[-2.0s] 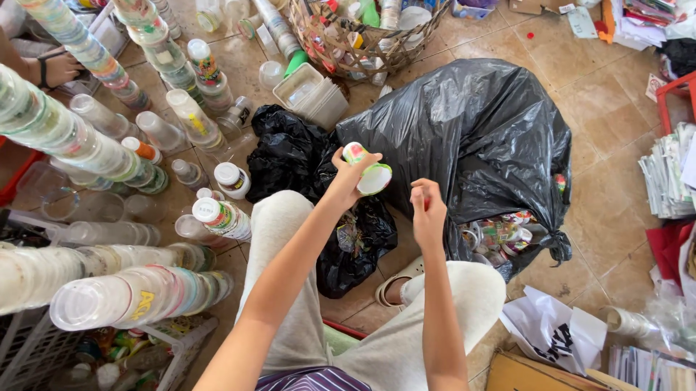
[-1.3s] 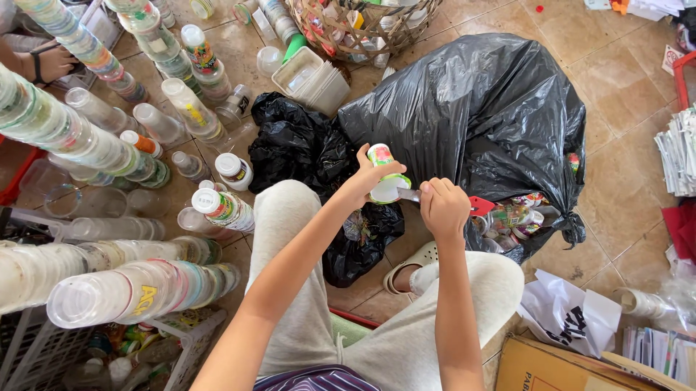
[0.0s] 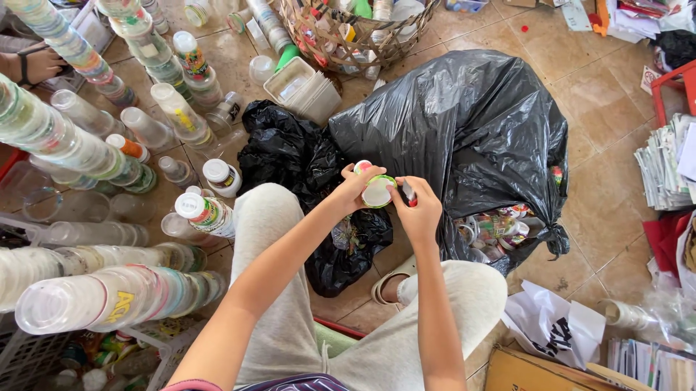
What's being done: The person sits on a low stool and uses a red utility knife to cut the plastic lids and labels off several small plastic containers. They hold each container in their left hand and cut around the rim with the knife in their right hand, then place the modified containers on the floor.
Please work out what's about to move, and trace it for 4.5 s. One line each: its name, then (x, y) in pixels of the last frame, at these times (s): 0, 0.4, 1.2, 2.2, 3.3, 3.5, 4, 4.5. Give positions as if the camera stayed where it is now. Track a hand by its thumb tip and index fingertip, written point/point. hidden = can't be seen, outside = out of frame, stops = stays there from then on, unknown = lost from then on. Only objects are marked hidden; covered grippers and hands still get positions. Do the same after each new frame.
red utility knife: (410, 197) (408, 188) (416, 194) (424, 201) (440, 205) (440, 207) (437, 204) (438, 194)
small white cup with green and red label: (372, 182) (372, 178) (362, 162) (370, 164) (372, 171) (374, 174) (363, 153) (369, 167)
left hand: (382, 168)/(352, 169) (380, 163)/(348, 163) (372, 151)/(342, 154) (378, 147)/(348, 154) (389, 163)/(351, 156) (390, 167)/(351, 159) (383, 159)/(342, 127) (389, 179)/(383, 142)
right hand: (388, 186)/(397, 182) (394, 173)/(397, 181) (392, 187)/(396, 181) (393, 186)/(401, 170) (392, 193)/(409, 188) (393, 193)/(410, 191) (412, 192)/(417, 194) (425, 183)/(420, 187)

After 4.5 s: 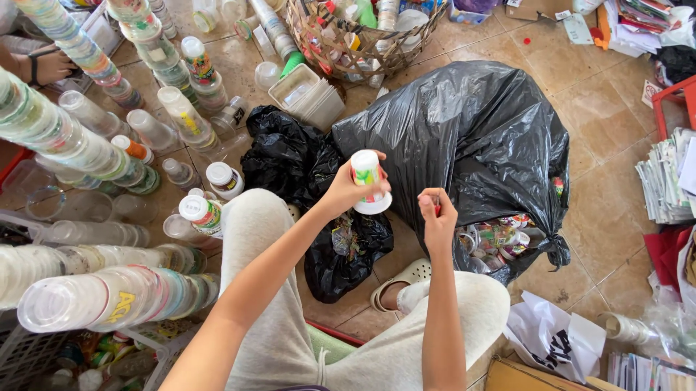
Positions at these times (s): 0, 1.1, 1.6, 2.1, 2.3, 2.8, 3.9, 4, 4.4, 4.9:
red utility knife: (437, 209) (424, 197) (428, 212) (426, 211) (426, 212) (426, 211) (229, 202) (225, 205) (241, 200) (263, 191)
small white cup with green and red label: (369, 180) (371, 173) (378, 190) (375, 188) (380, 189) (411, 178) (228, 190) (224, 199) (235, 208) (205, 217)
left hand: (389, 192)/(383, 156) (375, 156)/(376, 153) (387, 174)/(378, 175) (384, 174)/(378, 174) (370, 164)/(353, 154) (394, 180)/(389, 181) (284, 241)/(264, 220) (286, 240)/(268, 224) (289, 227)/(283, 218) (281, 221)/(268, 202)
right hand: (424, 197)/(420, 201) (405, 178)/(406, 176) (411, 202)/(411, 202) (406, 206)/(407, 202) (407, 206)/(408, 202) (410, 204)/(412, 202) (203, 217)/(201, 192) (200, 223)/(194, 200) (220, 211)/(217, 202) (229, 201)/(230, 180)

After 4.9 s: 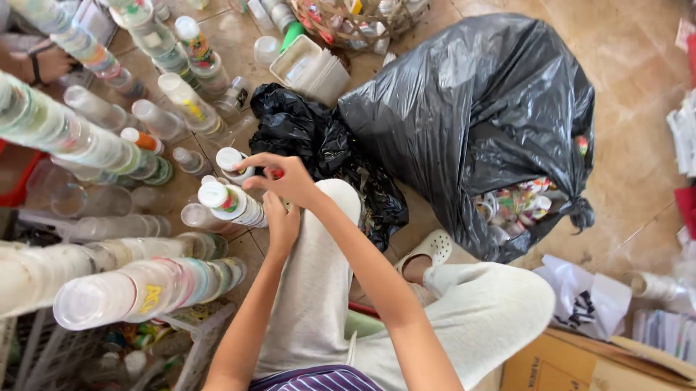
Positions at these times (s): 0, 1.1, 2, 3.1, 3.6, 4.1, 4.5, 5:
red utility knife: (274, 173) (455, 215) (430, 247) (472, 248) (480, 202) (485, 205) (506, 206) (496, 212)
wide white cup with brown label: hidden hidden hidden hidden (468, 196) (476, 190) (492, 181) (462, 165)
left hand: (296, 200)/(282, 183) (392, 213)/(387, 212) (394, 224)/(398, 218) (472, 232)/(460, 217) (460, 234)/(448, 216) (453, 216)/(449, 205) (479, 215)/(486, 163) (467, 192)/(469, 132)
right hand: (242, 186)/(240, 165) (442, 206)/(446, 204) (421, 241)/(424, 239) (466, 233)/(469, 234) (467, 203)/(473, 200) (475, 199)/(486, 201) (495, 207)/(503, 202) (476, 195)/(491, 212)

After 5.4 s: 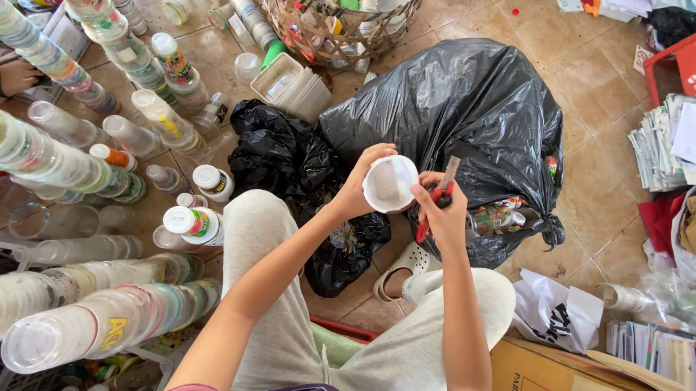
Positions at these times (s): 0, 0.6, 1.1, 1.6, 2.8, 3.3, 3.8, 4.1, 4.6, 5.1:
red utility knife: (437, 198) (444, 192) (406, 184) (416, 176) (445, 194) (444, 193) (426, 183) (429, 172) (421, 173) (421, 176)
wide white cup with brown label: (389, 184) (399, 184) (390, 160) (357, 171) (379, 190) (387, 196) (378, 169) (370, 163) stops
left hand: (400, 202)/(387, 148) (397, 196)/(399, 153) (392, 180)/(392, 133) (360, 201)/(347, 152) (362, 148)/(383, 168) (369, 151)/(396, 156) (389, 215)/(371, 132) (382, 187)/(364, 126) (391, 193)/(365, 127) (387, 179)/(369, 136)
right hand: (415, 186)/(426, 188) (422, 184)/(430, 183) (389, 174)/(398, 171) (394, 171)/(399, 164) (415, 186)/(424, 173) (421, 182)/(423, 180) (410, 165)/(408, 161) (403, 167)/(414, 156) (414, 174)/(411, 151) (400, 188)/(400, 151)

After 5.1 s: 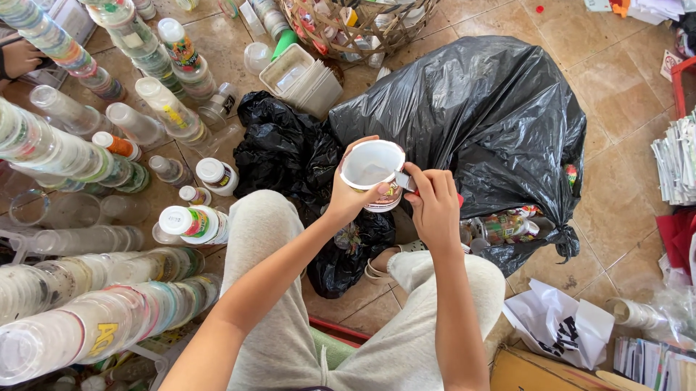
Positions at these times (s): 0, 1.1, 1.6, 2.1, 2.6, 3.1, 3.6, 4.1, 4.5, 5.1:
red utility knife: (426, 188) (436, 189) (429, 184) (422, 186) (448, 186) (434, 180) (429, 188) (434, 189) (433, 191) (438, 193)
wide white cup with brown label: (373, 174) (383, 175) (361, 153) (368, 152) (396, 187) (396, 190) (371, 156) (383, 169) (385, 188) (382, 179)
left hand: (391, 188)/(374, 143) (396, 201)/(388, 140) (382, 173)/(352, 119) (382, 175)/(353, 121) (392, 218)/(398, 151) (400, 196)/(399, 158) (370, 151)/(358, 126) (395, 192)/(373, 135) (393, 209)/(387, 160) (389, 190)/(382, 146)
right hand: (403, 199)/(405, 161) (408, 184)/(413, 185) (398, 184)/(405, 186) (403, 169)/(405, 160) (417, 181)/(425, 174) (406, 178)/(425, 180) (419, 177)/(413, 164) (407, 179)/(420, 170) (407, 185)/(414, 177) (412, 182)/(418, 173)

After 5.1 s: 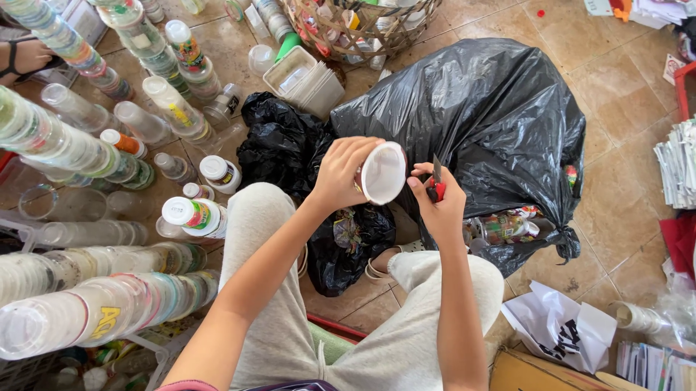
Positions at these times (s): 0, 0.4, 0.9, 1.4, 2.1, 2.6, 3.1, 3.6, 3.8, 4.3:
red utility knife: (436, 187) (424, 194) (411, 186) (425, 177) (436, 193) (438, 191) (434, 193) (438, 182) (437, 196) (440, 189)
wide white cup with brown label: (381, 173) (372, 165) (371, 150) (382, 169) (386, 173) (389, 175) (384, 168) (406, 201) (387, 173) (395, 183)
left hand: (387, 184)/(381, 141) (383, 184)/(366, 132) (391, 170)/(359, 122) (397, 195)/(373, 138) (400, 197)/(381, 144) (401, 203)/(388, 147) (399, 199)/(387, 139) (408, 236)/(411, 173) (401, 206)/(387, 144) (404, 213)/(398, 154)
right hand: (411, 177)/(417, 168) (402, 191)/(407, 184) (405, 187)/(402, 171) (424, 183)/(435, 145) (421, 191)/(422, 156) (422, 189)/(422, 155) (421, 190)/(419, 156) (448, 180)/(439, 143) (451, 186)/(419, 177) (450, 172)/(432, 189)

